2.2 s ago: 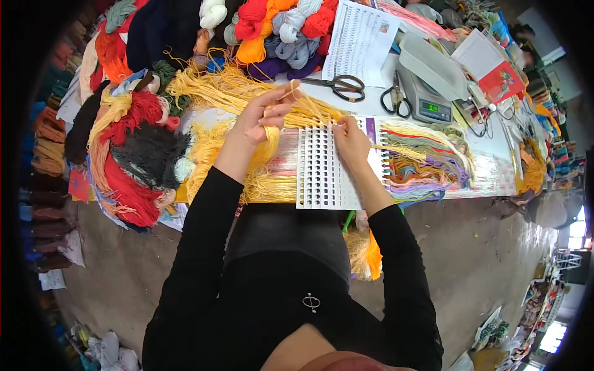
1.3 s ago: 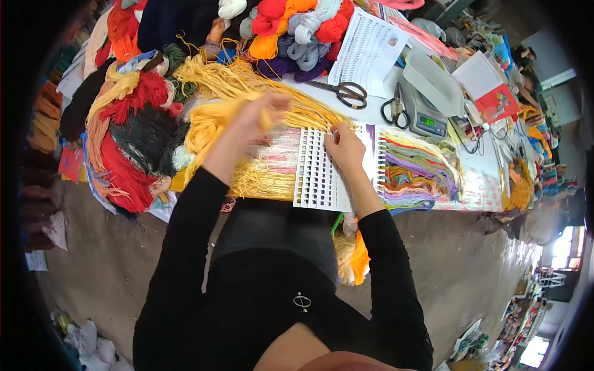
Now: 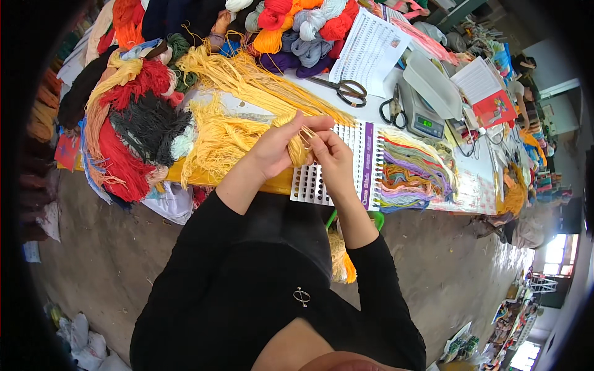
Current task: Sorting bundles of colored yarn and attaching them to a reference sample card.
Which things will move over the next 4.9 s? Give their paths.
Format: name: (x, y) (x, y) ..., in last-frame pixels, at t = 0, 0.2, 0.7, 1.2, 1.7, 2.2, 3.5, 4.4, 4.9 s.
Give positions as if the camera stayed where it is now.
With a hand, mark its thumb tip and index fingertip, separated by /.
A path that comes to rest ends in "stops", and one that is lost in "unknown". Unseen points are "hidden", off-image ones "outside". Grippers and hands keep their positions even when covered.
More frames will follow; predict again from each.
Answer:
yellow yarn bundle: (243, 137) (244, 136) (241, 131) (238, 137) (243, 138) (234, 129) (252, 130) (254, 126) (249, 111)
small bunch of yellow yarn strands: hidden (311, 133) (313, 155) (339, 143) (321, 140) (310, 152) (366, 134) (340, 128) (342, 122)
left hand: (301, 112)/(330, 122) (292, 106)/(323, 116) (282, 102)/(310, 115) (287, 103)/(318, 134) (305, 115)/(334, 128) (280, 104)/(302, 127) (327, 116)/(330, 130) (324, 121)/(324, 131) (339, 100)/(341, 107)
right hand: (314, 139)/(310, 142) (325, 142)/(320, 151) (332, 144)/(325, 155) (370, 135)/(359, 140) (313, 145)/(309, 145) (322, 159)/(320, 161) (347, 129)/(345, 135) (341, 132)/(346, 131) (348, 131)/(351, 129)

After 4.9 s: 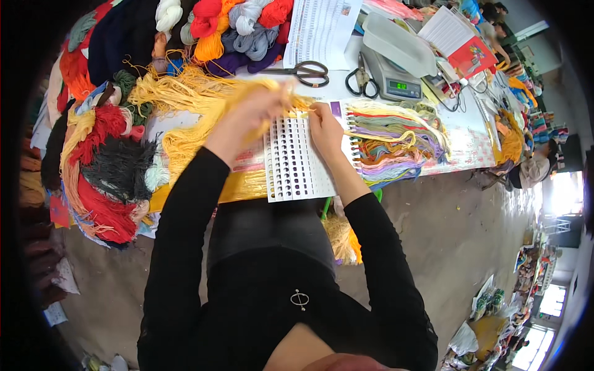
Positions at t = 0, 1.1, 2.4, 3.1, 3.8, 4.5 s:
yellow yarn bundle: (206, 125) (209, 117) (212, 145) stops
small bunch of yellow yarn strands: hidden hidden (292, 150) (281, 142) (289, 145) (294, 151)
left hand: (294, 87)/(298, 93) (260, 108)/(258, 105) (257, 109)/(284, 106) (255, 110)/(283, 112) stops
right hand: (314, 115)/(317, 112) (300, 121)/(306, 114) (306, 134)/(300, 143) (288, 148)/(286, 154) (297, 143)/(295, 150) (311, 143)/(300, 152)

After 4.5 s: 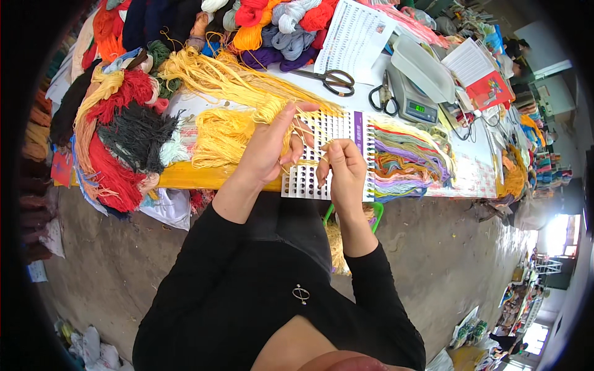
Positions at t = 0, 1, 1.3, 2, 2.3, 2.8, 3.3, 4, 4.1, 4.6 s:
yellow yarn bundle: (241, 128) (238, 127) (251, 138) (186, 120) (240, 127) (245, 117) (229, 114) (222, 117) (215, 115) (251, 134)
small bunch of yellow yarn strands: (320, 148) (316, 154) (360, 130) (510, 155) (375, 143) (335, 121) (328, 101) (278, 81) (267, 79) hidden
left hand: (290, 105)/(316, 110) (288, 99)/(313, 104) (244, 102)/(240, 121) (104, 62)/(121, 49) (313, 106)/(321, 115) (329, 118)/(332, 118) (316, 77)/(324, 84) (222, 49)/(229, 50) (202, 46)/(204, 53) (313, 130)/(334, 137)
right hand: (337, 144)/(325, 151) (333, 146)/(322, 153) (425, 137)/(414, 131) (514, 154)/(513, 152) (351, 121)/(350, 124) (338, 118)/(337, 124) (340, 122)/(344, 119) (329, 127)/(336, 120) (327, 126)/(333, 120) (315, 149)/(312, 149)

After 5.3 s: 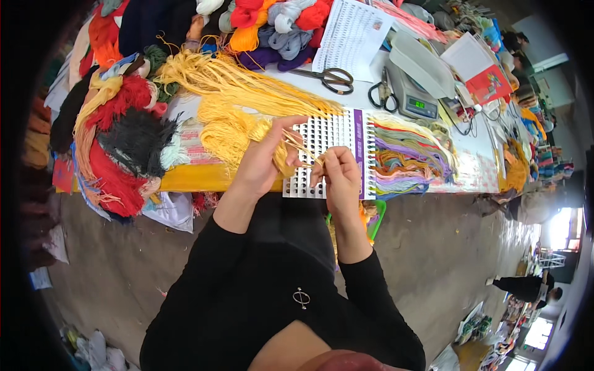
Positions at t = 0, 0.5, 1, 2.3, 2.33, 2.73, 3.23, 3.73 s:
yellow yarn bundle: (243, 132) (247, 131) (239, 125) (257, 114) (257, 115) (257, 109) (259, 110) (214, 105)
small bunch of yellow yarn strands: (311, 156) (318, 161) (319, 153) (371, 123) (370, 123) (345, 117) (343, 121) (265, 81)
left hand: (278, 120)/(306, 120) (283, 122)/(311, 122) (265, 112)/(285, 133) (332, 111)/(336, 122) (336, 113)/(338, 122) (337, 118)/(337, 124) (339, 120)/(345, 119) (203, 49)/(203, 61)
right hand: (333, 152)/(326, 157) (339, 153)/(330, 157) (338, 161)/(339, 158) (346, 121)/(344, 125) (346, 121)/(345, 125) (346, 117)/(346, 121) (349, 120)/(351, 118) (335, 124)/(342, 118)

